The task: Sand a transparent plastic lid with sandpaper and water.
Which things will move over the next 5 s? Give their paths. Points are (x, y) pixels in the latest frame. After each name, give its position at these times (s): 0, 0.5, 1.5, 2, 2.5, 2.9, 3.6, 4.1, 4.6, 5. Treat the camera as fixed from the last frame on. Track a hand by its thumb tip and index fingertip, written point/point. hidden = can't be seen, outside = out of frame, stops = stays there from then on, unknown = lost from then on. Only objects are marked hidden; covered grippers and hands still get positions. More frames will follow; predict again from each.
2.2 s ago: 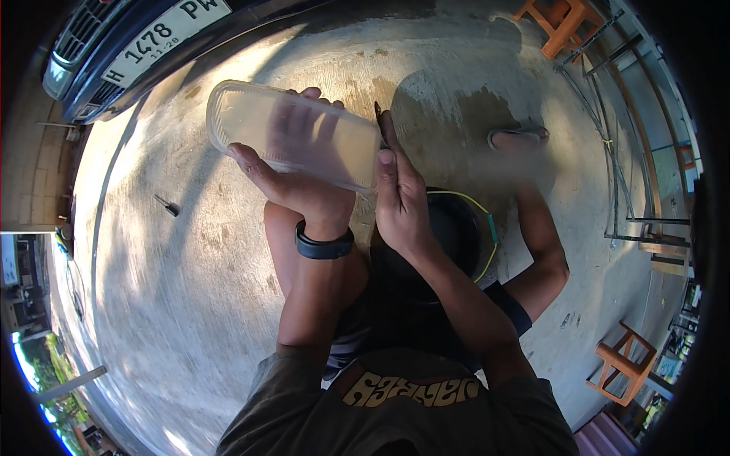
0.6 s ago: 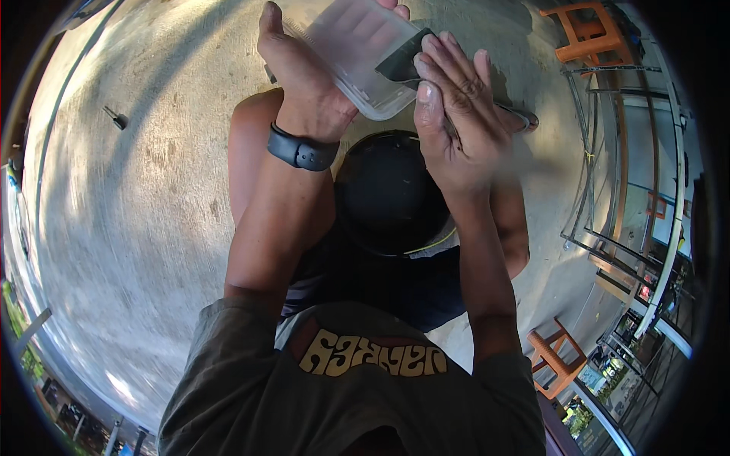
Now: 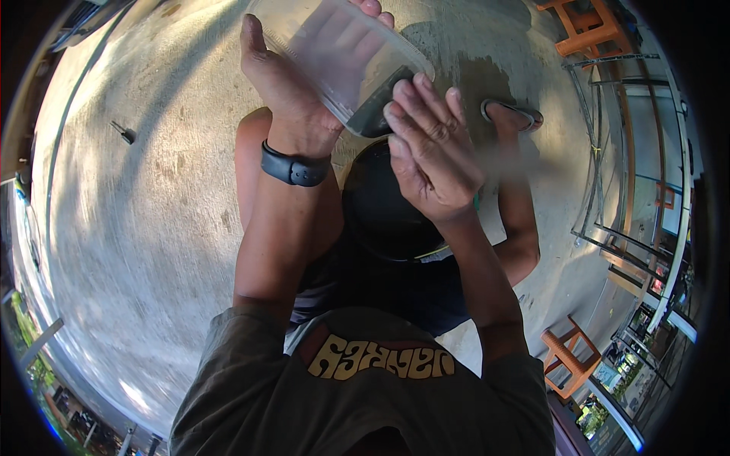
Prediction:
transparent plastic lid: (342, 57) (363, 66) (371, 67) (379, 69) (369, 59) (371, 64) (356, 54) (337, 56) (350, 58) (424, 128)
dark piece of sandpaper: (380, 105) (462, 142) (438, 84) (428, 83) (381, 112) (403, 83) (369, 118) (372, 130) (498, 89) (478, 142)
left hand: (254, 11)/outside outside (285, 6)/(392, 3) (278, 10)/(383, 3) (266, 15)/outside (256, 8)/outside (276, 6)/outside (256, 20)/outside (247, 12)/outside (429, 113)/(435, 108)
right hand: (404, 119)/(402, 87) (484, 132)/(477, 124) (403, 139)/(411, 102) (396, 139)/(393, 107) (391, 139)/(388, 102) (389, 137)/(384, 99) (369, 164)/(369, 132) (377, 160)/(374, 130) (496, 106)/(492, 91) (483, 147)/(463, 153)

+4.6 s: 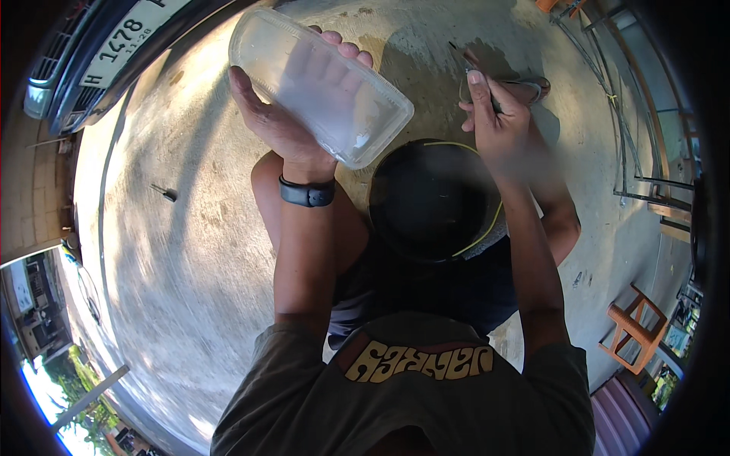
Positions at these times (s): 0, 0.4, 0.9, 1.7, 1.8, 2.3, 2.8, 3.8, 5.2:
transparent plastic lid: (319, 89) (422, 127) (407, 147) (392, 169) (393, 179) (401, 174) (409, 168) hidden (423, 162)
dark piece of sandpaper: (470, 66) (485, 125) (465, 129) (462, 123) (464, 125) (463, 123) (465, 125) (465, 125) (455, 137)
left hand: (226, 79)/(315, 27) (419, 112)/(428, 104) (383, 176)/(391, 181) (389, 151)/(390, 152) (393, 153)/(394, 160) (371, 175)/(376, 177) (403, 158)/(402, 150) (412, 215)/(412, 194) (432, 182)/(422, 168)
right hand: (473, 83)/(467, 71) (491, 129)/(475, 140) (471, 136)/(453, 137) (469, 133)/(450, 138) (471, 134)/(452, 139) (470, 132)/(453, 130) (472, 134)/(454, 138) (471, 135)/(456, 131) (461, 141)/(447, 137)

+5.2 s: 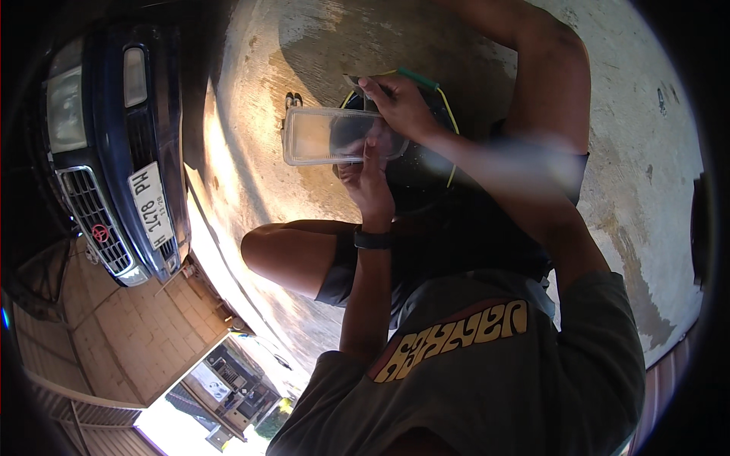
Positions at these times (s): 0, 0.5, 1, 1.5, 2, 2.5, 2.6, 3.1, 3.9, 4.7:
transparent plastic lid: (344, 136) (388, 179) (398, 166) (397, 180) (397, 194) (427, 212) (427, 213) (430, 198) (415, 189) (426, 196)
dark piece of sandpaper: (356, 83) (354, 131) (354, 114) (352, 98) (381, 129) (396, 163) (409, 202) (420, 220) hidden (424, 217)
left hand: (363, 145)/(356, 135) (329, 158)/(403, 168) (382, 164)/(405, 153) (419, 139)/(433, 138) (375, 188)/(415, 181) (399, 210)/(449, 201) (398, 210)/(444, 194) (412, 214)/(439, 194) (402, 210)/(431, 189) (406, 210)/(437, 192)
right hand: (356, 85)/(357, 86) (355, 134)/(351, 128) (364, 124)/(359, 116) (360, 105)/(357, 98) (386, 134)/(386, 125) (402, 167)/(398, 163) (411, 199)/(408, 191) (408, 250)/(417, 214) (399, 228)/(411, 200) (415, 243)/(425, 213)

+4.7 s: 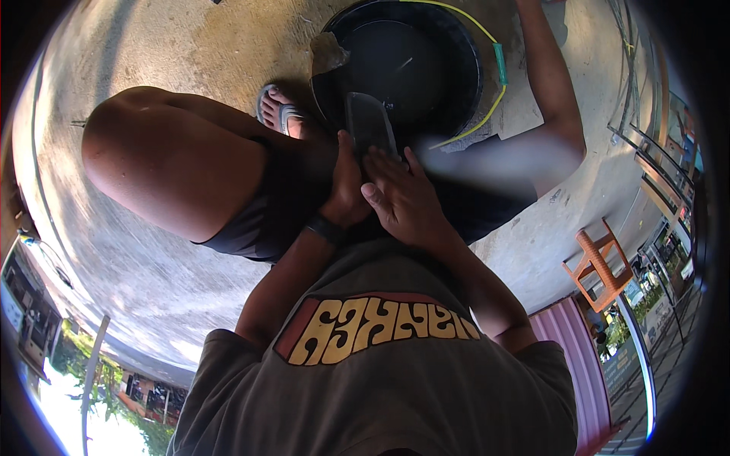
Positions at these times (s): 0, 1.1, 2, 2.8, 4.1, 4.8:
transparent plastic lid: (372, 132) (364, 123) (365, 123) (367, 130) (363, 119) (365, 132)
right hand: (362, 182)/(371, 151) (347, 165)/(364, 134) (347, 156)/(367, 126) (348, 170)/(370, 136) (351, 148)/(358, 125) (358, 162)/(359, 145)

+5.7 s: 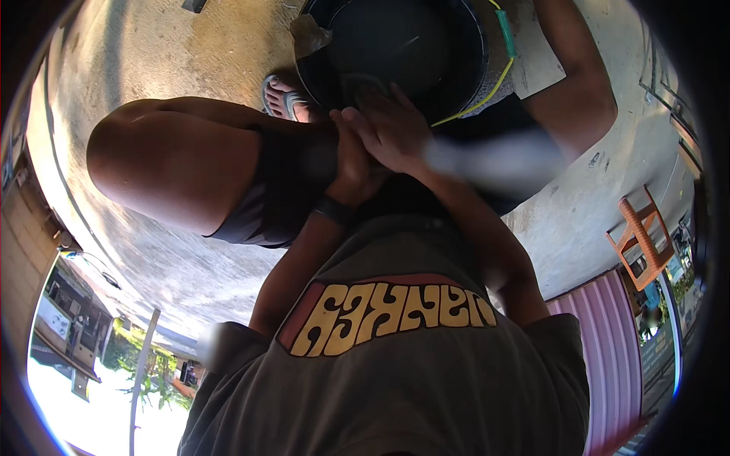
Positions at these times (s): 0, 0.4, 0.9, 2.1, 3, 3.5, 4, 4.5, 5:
transparent plastic lid: (365, 97) (367, 105) (369, 132) (369, 118) (379, 134) (373, 127) (381, 122) (375, 111) (385, 106)
dark piece of sandpaper: hidden hidden (374, 167) (397, 40) (406, 68) (379, 154) (381, 153) hidden hidden
left hand: (333, 117)/(384, 112) (333, 113)/(385, 114) (331, 118)/(383, 122) (333, 91)/(396, 120) (348, 119)/(405, 134) (350, 127)/(389, 125) stops
right hand: (358, 139)/(367, 119) (360, 125)/(363, 116) (366, 178)/(362, 148) (410, 53)/(411, 44) (398, 83)/(401, 72) (366, 187)/(372, 156) (366, 185)/(370, 151) (365, 157)/(365, 129) (373, 138)/(371, 116)

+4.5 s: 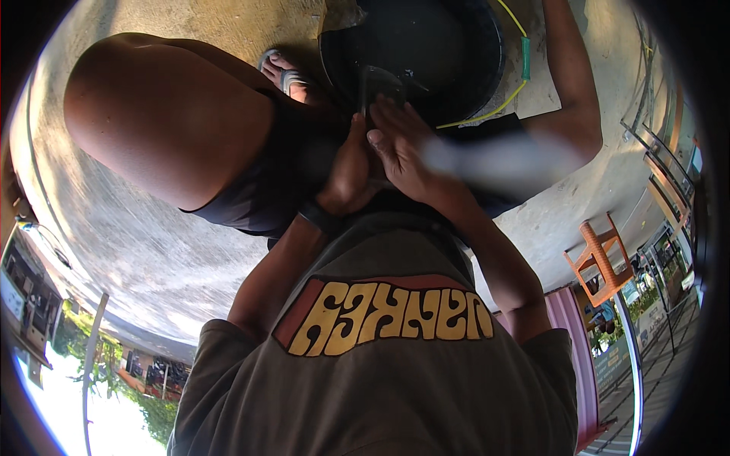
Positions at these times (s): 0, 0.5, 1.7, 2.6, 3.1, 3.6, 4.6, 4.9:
transparent plastic lid: (382, 100) (392, 97) (381, 107) (393, 64) (390, 36) outside (370, 135) (369, 133)
dark piece of sandpaper: hidden hidden (381, 125) (472, 63) (475, 23) (443, 3) (386, 89) (370, 115)
left hand: (358, 112)/(398, 119) (358, 110)/(395, 117) (351, 110)/(393, 121) (378, 50)/(397, 61) (368, 41)/(368, 37) (415, 32)/(403, 4) (336, 100)/(398, 129) (343, 106)/(400, 126)
right hand: (370, 144)/(370, 116) (380, 126)/(378, 104) (380, 136)/(373, 112) (479, 74)/(468, 61) (488, 34)/(482, 24) (459, 5)/(448, 6) (390, 48)/(397, 34) (375, 131)/(368, 105)

